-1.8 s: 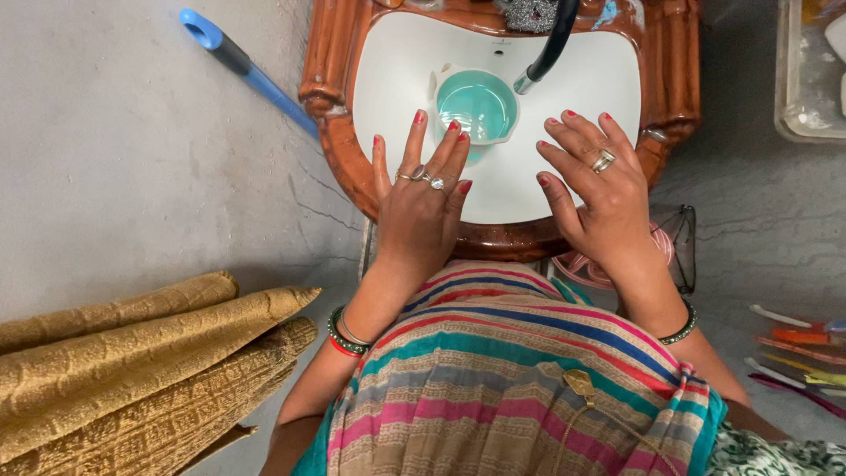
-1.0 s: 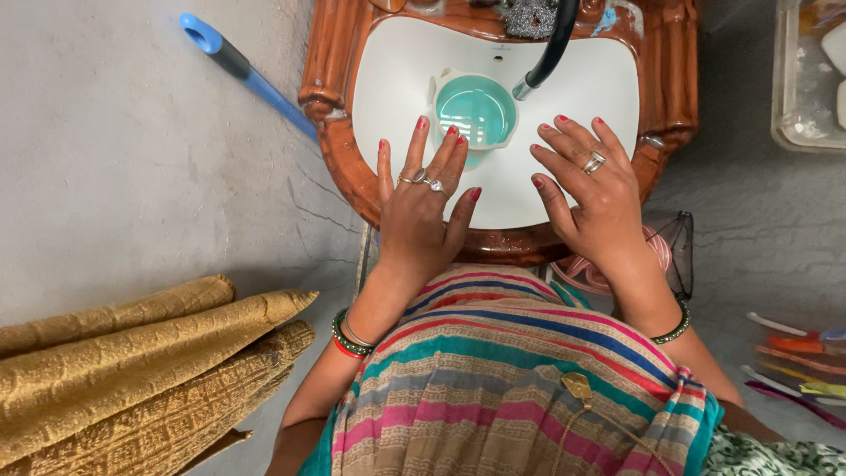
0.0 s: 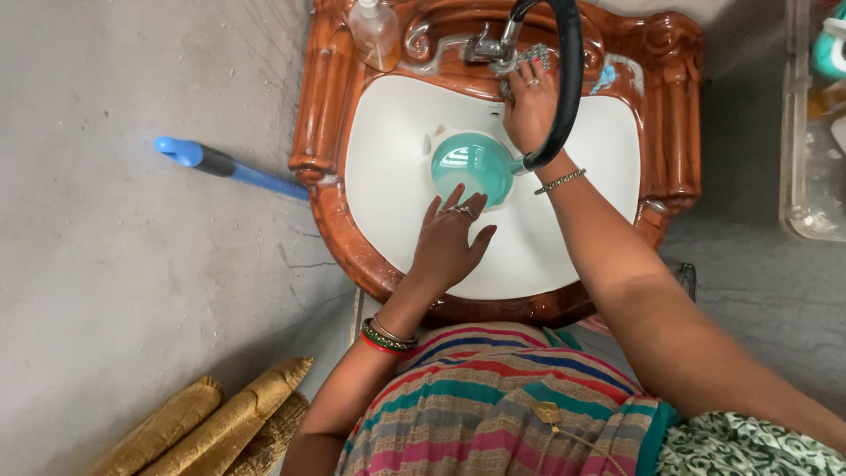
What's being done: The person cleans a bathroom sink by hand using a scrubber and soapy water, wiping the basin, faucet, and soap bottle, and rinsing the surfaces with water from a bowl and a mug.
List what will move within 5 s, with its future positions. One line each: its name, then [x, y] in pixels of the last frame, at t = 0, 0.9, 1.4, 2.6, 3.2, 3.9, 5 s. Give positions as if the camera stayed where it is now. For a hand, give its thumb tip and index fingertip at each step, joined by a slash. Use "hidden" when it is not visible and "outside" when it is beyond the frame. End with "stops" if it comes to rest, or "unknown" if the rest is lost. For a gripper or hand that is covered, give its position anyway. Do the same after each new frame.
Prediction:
teal plastic mug with white rim: [472, 169] [476, 182] [459, 199] [432, 305] [438, 309] stops
steel wool scrubber: [525, 69] [628, 82] [620, 72] [564, 80] [478, 105] [428, 101] [527, 73]
left hand: [490, 228]/[482, 199] [473, 222]/[478, 221] [457, 250]/[468, 246] [429, 376]/[436, 365] [433, 371]/[435, 368] [434, 377]/[434, 375] [438, 371]/[437, 375]
right hand: [512, 98]/[513, 68] [581, 94]/[622, 67] [576, 79]/[613, 59] [542, 101]/[564, 72] [447, 132]/[480, 91] [397, 136]/[424, 84] [510, 76]/[527, 52]

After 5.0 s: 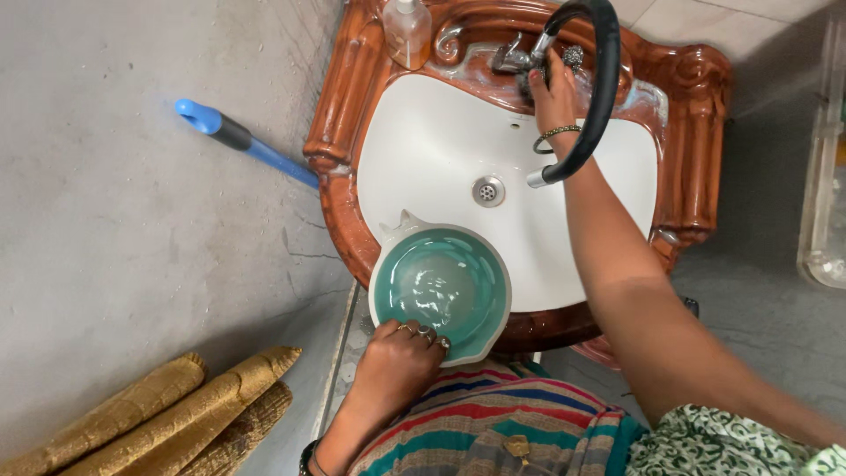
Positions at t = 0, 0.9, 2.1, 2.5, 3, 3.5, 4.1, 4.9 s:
steel wool scrubber: [553, 70] [659, 103] [716, 153] [717, 101] [725, 103] [714, 121] [663, 130] [697, 180]
right hand: [536, 71]/[555, 50] [603, 113]/[646, 89] [665, 166]/[683, 143] [660, 95]/[727, 69] [659, 91]/[731, 61] [662, 127]/[720, 95] [612, 142]/[651, 116] [659, 173]/[711, 155]

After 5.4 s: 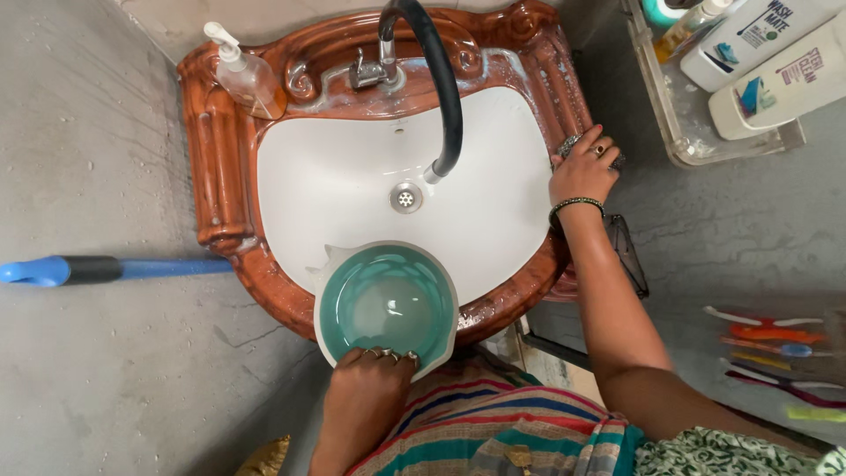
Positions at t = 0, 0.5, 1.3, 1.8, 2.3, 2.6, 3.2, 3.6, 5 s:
teal plastic mug with white rim: [386, 311] [405, 350] [465, 412] [502, 455] outside outside outside outside outside
steel wool scrubber: [587, 149] [615, 119] [616, 246] [618, 275] [584, 314] [596, 324] [524, 376] [263, 376] [217, 314]
left hand: [403, 375]/[408, 370] [415, 414]/[415, 398] [472, 474]/outside outside outside outside outside outside outside
right hand: [554, 160]/[602, 129] [579, 152]/[582, 119] [606, 251]/[587, 235] [610, 286]/[589, 261] [573, 327]/[563, 301] [583, 326]/[594, 300] [495, 393]/[489, 362] [278, 407]/[247, 382] [239, 334]/[237, 331]

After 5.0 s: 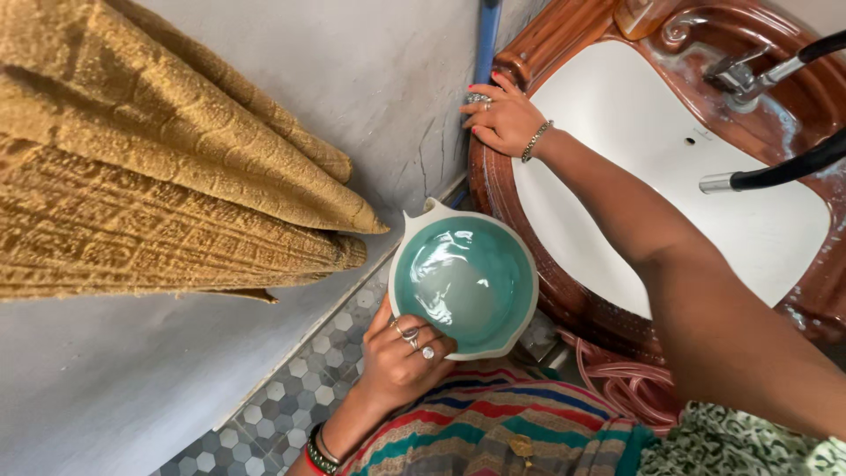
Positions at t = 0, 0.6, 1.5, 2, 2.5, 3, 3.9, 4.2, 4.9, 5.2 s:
teal plastic mug with white rim: [463, 284] [507, 229] [515, 215] [513, 220] [504, 226] [511, 232] [528, 214] [529, 212] [519, 212] [518, 210]
steel wool scrubber: [481, 100] outside outside [627, 65] [629, 179] [624, 266] [613, 20] [624, 14] [690, 41] [681, 50]
clear pump bottle of orange soap: [642, 13] [642, 13] [642, 13] outside [635, 138] [640, 211] [593, 196] stops
left hand: [448, 355]/[450, 347] [490, 293]/[494, 286] [499, 286]/[500, 272] [497, 288]/[500, 275] [492, 291]/[488, 280] [505, 293]/[494, 284] [519, 268]/[512, 261] [519, 272]/[514, 258] [518, 273]/[508, 256] [515, 273]/[506, 259]
right hand: [477, 130]/[468, 128] [541, 22]/outside [573, 8]/outside outside [621, 144]/[649, 137] [603, 258]/[621, 237] [566, 46]/[609, 18] [580, 44]/[609, 20] [611, 62]/[686, 48] [599, 88]/[677, 64]

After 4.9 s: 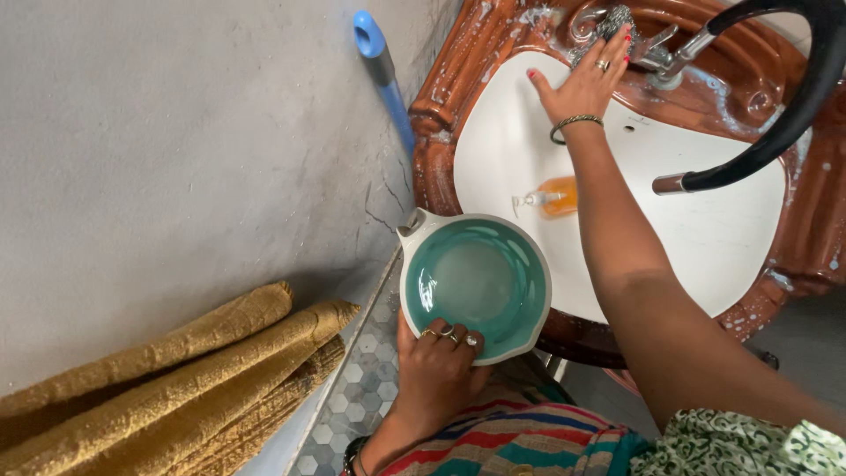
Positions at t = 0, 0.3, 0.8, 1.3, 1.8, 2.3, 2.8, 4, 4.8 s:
teal plastic mug with white rim: [475, 288] [474, 285] [472, 291] [477, 289] [479, 282] [483, 283] [489, 282] [492, 284] [491, 269]
steel wool scrubber: [605, 33] [598, 46] [596, 51] [609, 75] [702, 69] [711, 98] [715, 54] [705, 44] [687, 86]
left hand: [488, 353]/[475, 339] [486, 352]/[474, 340] [488, 355]/[474, 343] [485, 355]/[478, 344] [497, 345]/[486, 332] [504, 347]/[490, 337] [506, 346]/[498, 333] [516, 341]/[505, 330] [512, 329]/[501, 320]
right hand: [533, 71]/[604, 38] [527, 101]/[599, 58] [534, 95]/[591, 56] [545, 112]/[588, 80] [660, 111]/[698, 78] [662, 128]/[700, 110] [726, 66]/[729, 58] [719, 84]/[698, 59] [669, 102]/[689, 75]

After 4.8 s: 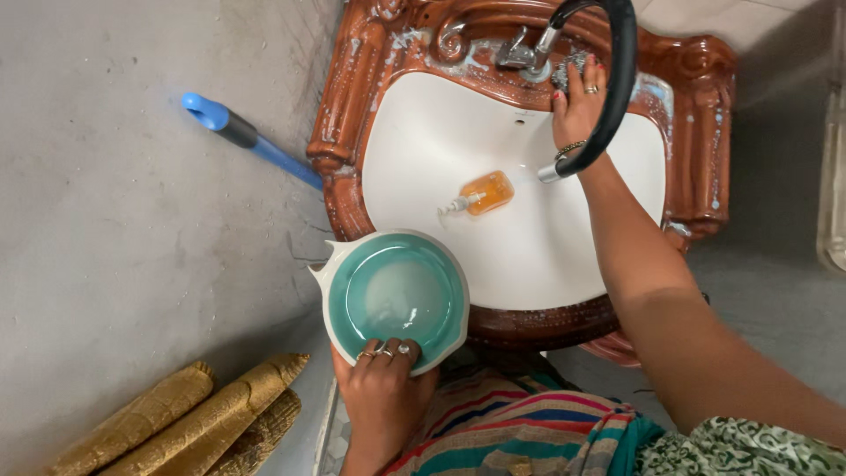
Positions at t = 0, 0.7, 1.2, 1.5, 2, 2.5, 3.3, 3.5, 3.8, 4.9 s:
teal plastic mug with white rim: [395, 303] [395, 314] [402, 304] [399, 300] [396, 303] [406, 309] [419, 307] [423, 299] [413, 302] [408, 292]
steel wool scrubber: [572, 73] [626, 70] [644, 73] [685, 97] [706, 73] [621, 63] [597, 9] outside outside [485, 75]
left hand: [426, 359]/[413, 353] [431, 365]/[415, 355] [431, 357]/[417, 349] [430, 356]/[416, 349] [428, 359]/[412, 348] [437, 371]/[420, 356] [439, 365]/[429, 351] [453, 355]/[433, 345] [442, 364]/[426, 347] [437, 353]/[423, 340]
right hand: [561, 91]/[571, 62] [631, 69]/[641, 44] [643, 79]/[649, 56] [679, 108]/[700, 73] [663, 79]/[737, 45] [623, 68]/[654, 21] [604, 53]/[561, 26] [618, 15]/outside [578, 37]/[544, 6] [475, 99]/[476, 69]

